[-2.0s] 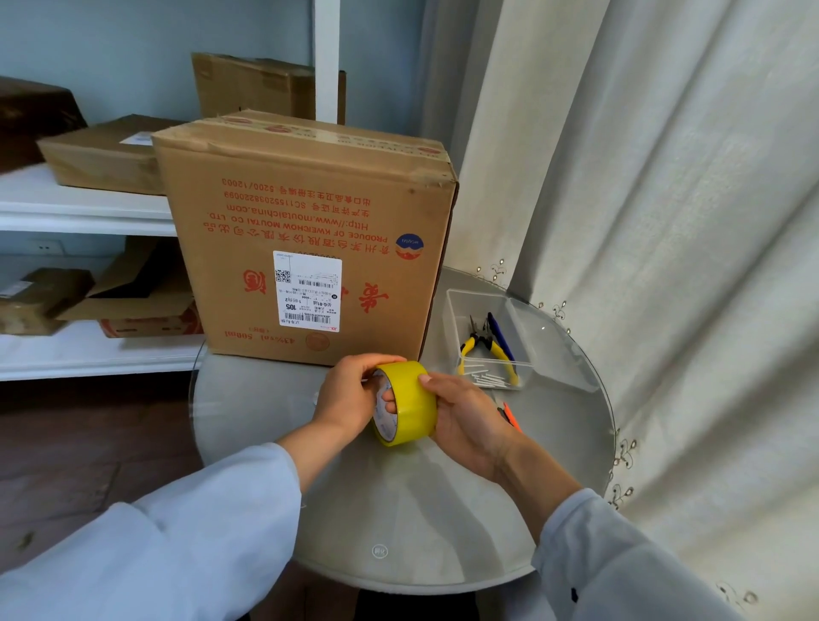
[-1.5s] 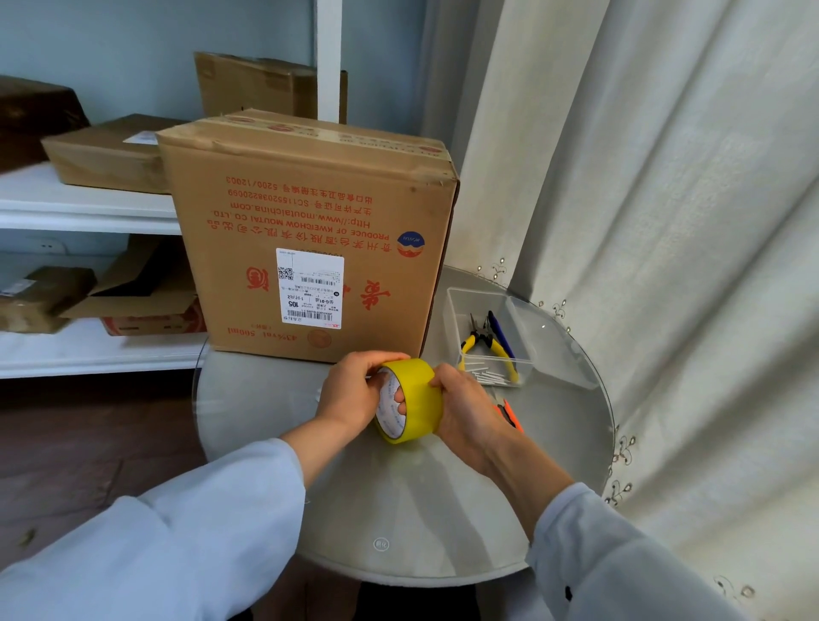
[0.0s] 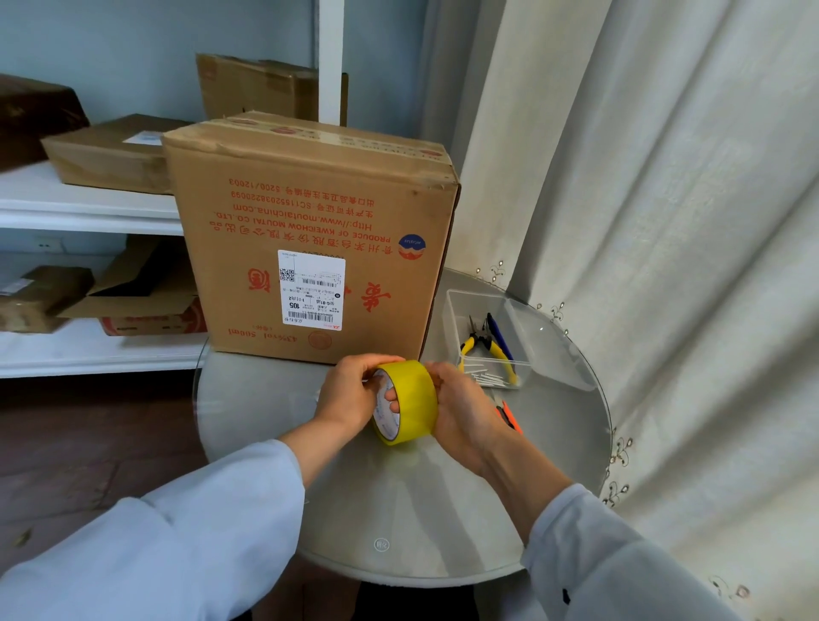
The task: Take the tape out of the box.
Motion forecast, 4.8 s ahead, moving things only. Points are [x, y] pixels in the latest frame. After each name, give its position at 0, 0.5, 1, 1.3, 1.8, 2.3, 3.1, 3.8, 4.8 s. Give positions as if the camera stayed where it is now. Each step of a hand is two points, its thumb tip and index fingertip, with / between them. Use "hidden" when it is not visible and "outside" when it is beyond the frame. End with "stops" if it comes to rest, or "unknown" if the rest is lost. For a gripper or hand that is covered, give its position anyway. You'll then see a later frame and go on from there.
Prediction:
yellow tape roll: [404, 402] [401, 398] [409, 349] [405, 332] [402, 330] [398, 366] [396, 394] stops
left hand: [383, 374]/[400, 359] [372, 380]/[401, 346] [421, 350]/[437, 309] [420, 336]/[432, 311] [422, 355]/[404, 270] [407, 385]/[398, 313] [403, 419]/[398, 346] stops
right hand: [422, 373]/[397, 383] [417, 374]/[389, 373] [420, 341]/[390, 317] [429, 335]/[387, 294] [416, 293]/[389, 301] [398, 358]/[379, 346] [402, 392]/[381, 380] [393, 390]/[380, 381] [397, 403]/[385, 392]

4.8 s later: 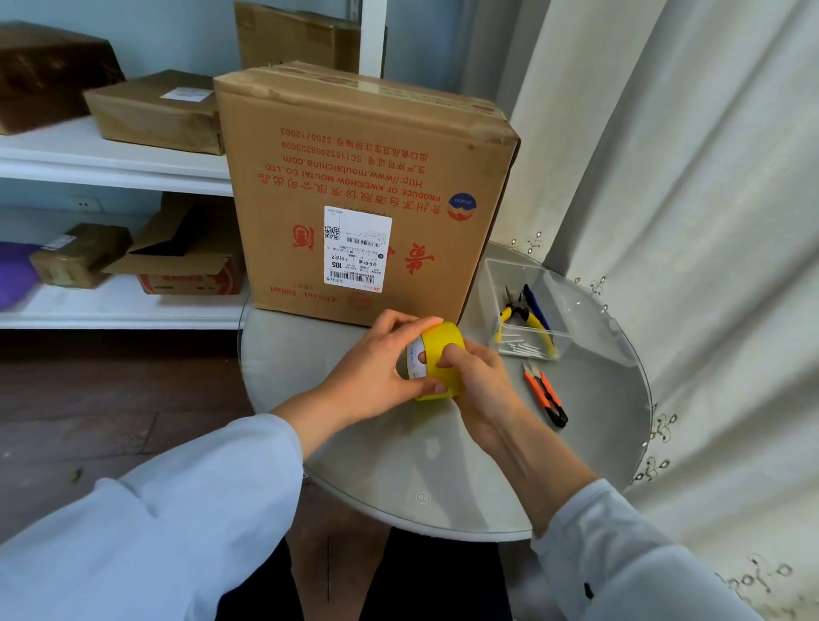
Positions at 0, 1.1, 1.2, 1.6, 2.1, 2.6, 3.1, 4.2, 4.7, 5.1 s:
right hand: [439, 366]/[428, 355] [433, 362]/[423, 352] [431, 350]/[423, 346] [436, 356]/[425, 348] [427, 348]/[422, 347] [424, 351]/[421, 346] [422, 357]/[420, 347] [424, 352]/[422, 347] [418, 343]/[418, 345] [421, 355]/[420, 349]

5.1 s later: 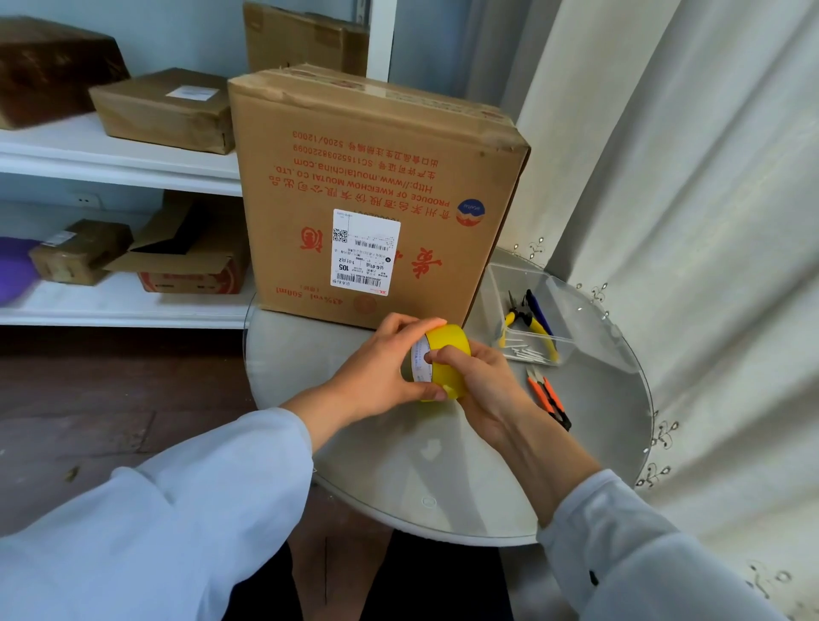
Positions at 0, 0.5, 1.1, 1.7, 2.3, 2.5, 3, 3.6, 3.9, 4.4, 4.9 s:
yellow tape roll: [440, 362] [440, 362] [440, 361] [441, 362] [438, 358] [440, 359] [435, 349] [435, 346] stops
left hand: [446, 393]/[444, 314] [446, 395]/[444, 316] [446, 393]/[444, 315] [445, 394]/[445, 316] [433, 350]/[447, 318] [428, 353]/[434, 333] [426, 347]/[424, 341] [436, 341]/[439, 320] [438, 339]/[453, 318] [452, 338]/[446, 338] [458, 324]/[452, 321]
right hand: [427, 359]/[425, 352] [437, 369]/[427, 354] [425, 359]/[426, 349] [441, 379]/[433, 356] [431, 342]/[424, 335] [432, 351]/[424, 340] [436, 340]/[425, 325] [438, 336]/[422, 319] [472, 307]/[430, 313] [474, 306]/[430, 318] [471, 300]/[432, 308]

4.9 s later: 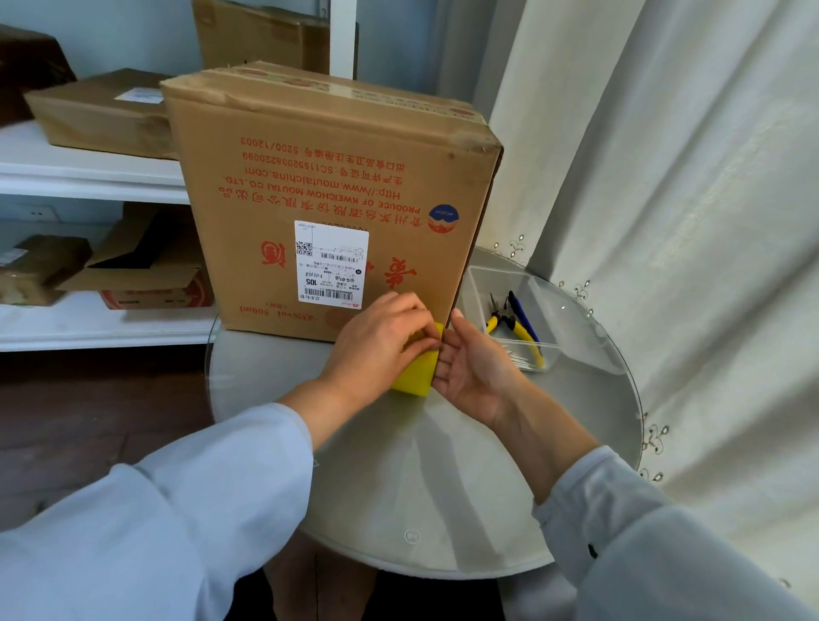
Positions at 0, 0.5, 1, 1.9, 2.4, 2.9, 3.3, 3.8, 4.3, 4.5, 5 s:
yellow tape roll: [417, 360] [416, 359] [432, 369] [416, 372] [430, 379] [432, 373] [427, 376] [433, 376] [440, 374] stops
left hand: [436, 339]/[430, 336] [430, 328]/[429, 327] [438, 332]/[443, 322] [404, 339]/[405, 334] [413, 346]/[413, 346] [416, 340]/[413, 340] [411, 340]/[408, 338] [407, 348]/[403, 343] [418, 341]/[414, 340] [418, 342]/[415, 340] [412, 326]/[405, 310]
right hand: [449, 312]/[408, 322] [424, 341]/[405, 342] [428, 364]/[411, 349] [413, 367]/[399, 356] [420, 369]/[404, 359] [422, 363]/[405, 351] [416, 363]/[398, 353] [420, 366]/[404, 357] [429, 360]/[416, 335] [425, 364]/[418, 339] [427, 358]/[426, 342]

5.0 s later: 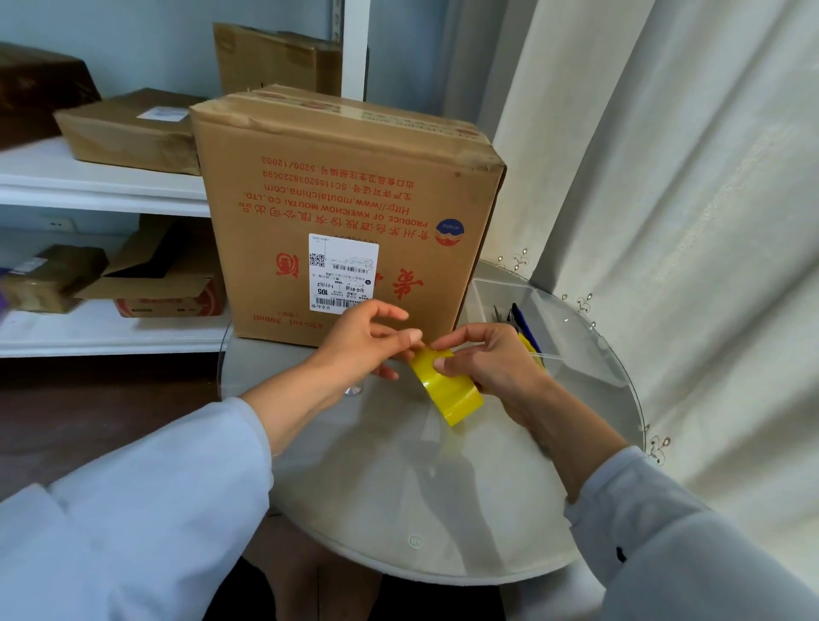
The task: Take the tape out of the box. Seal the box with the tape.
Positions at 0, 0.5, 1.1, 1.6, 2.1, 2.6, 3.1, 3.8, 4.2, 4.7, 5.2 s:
yellow tape roll: [447, 385] [452, 395] [451, 395] [435, 379] [452, 306] [452, 276] [422, 276] [420, 278] [436, 319] [410, 276] [426, 258]
left hand: [417, 335]/[411, 320] [433, 352]/[437, 350] [426, 345]/[429, 351] [444, 330]/[432, 327] [456, 238]/[470, 234] [498, 222]/[475, 197] [472, 265]/[465, 209] [452, 220]/[457, 208] [470, 274]/[478, 269] [444, 226]/[449, 229] [472, 198]/[474, 208]
right hand: [431, 366]/[430, 351] [446, 367]/[440, 355] [441, 366]/[438, 342] [432, 345]/[428, 326] [450, 244]/[452, 237] [473, 202]/[473, 199] [442, 204]/[457, 193] [456, 148]/[455, 161] [466, 207]/[468, 219] [430, 179]/[437, 196] [461, 140]/[468, 152]

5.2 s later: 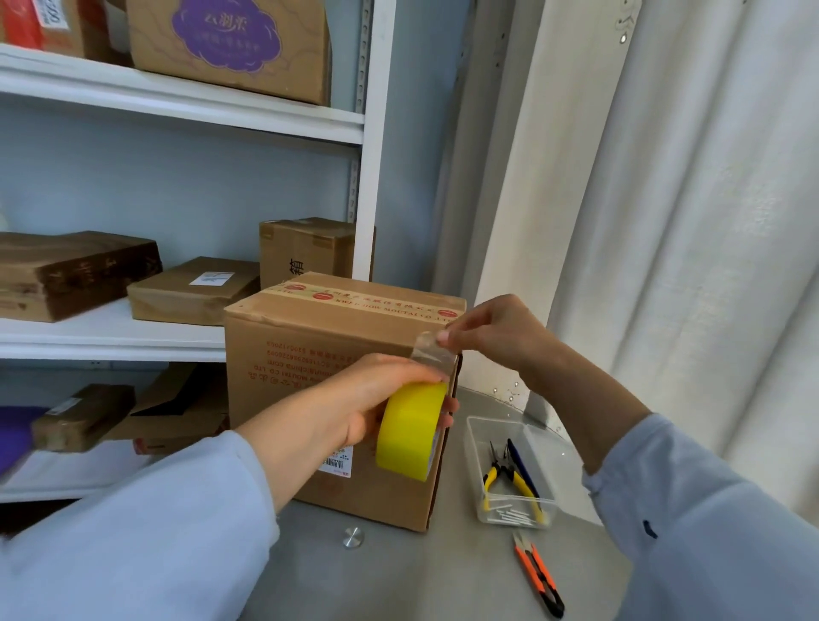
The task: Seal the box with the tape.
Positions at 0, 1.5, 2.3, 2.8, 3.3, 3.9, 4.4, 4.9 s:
yellow tape roll: [412, 428] [415, 415] [418, 419] [416, 421] [415, 417] [427, 421] [412, 415] [411, 407]
left hand: [445, 381]/[449, 385] [441, 353]/[452, 375] [439, 357]/[450, 378] [438, 357]/[450, 378] [438, 355]/[446, 374] [457, 364]/[456, 373] [423, 348]/[406, 366] [392, 490]/[408, 483]
right hand: [436, 335]/[443, 341] [441, 332]/[446, 336] [447, 330]/[448, 339] [433, 322]/[450, 330] [429, 331]/[446, 342] [446, 332]/[444, 333] [458, 364]/[459, 352] [485, 459]/[486, 460]

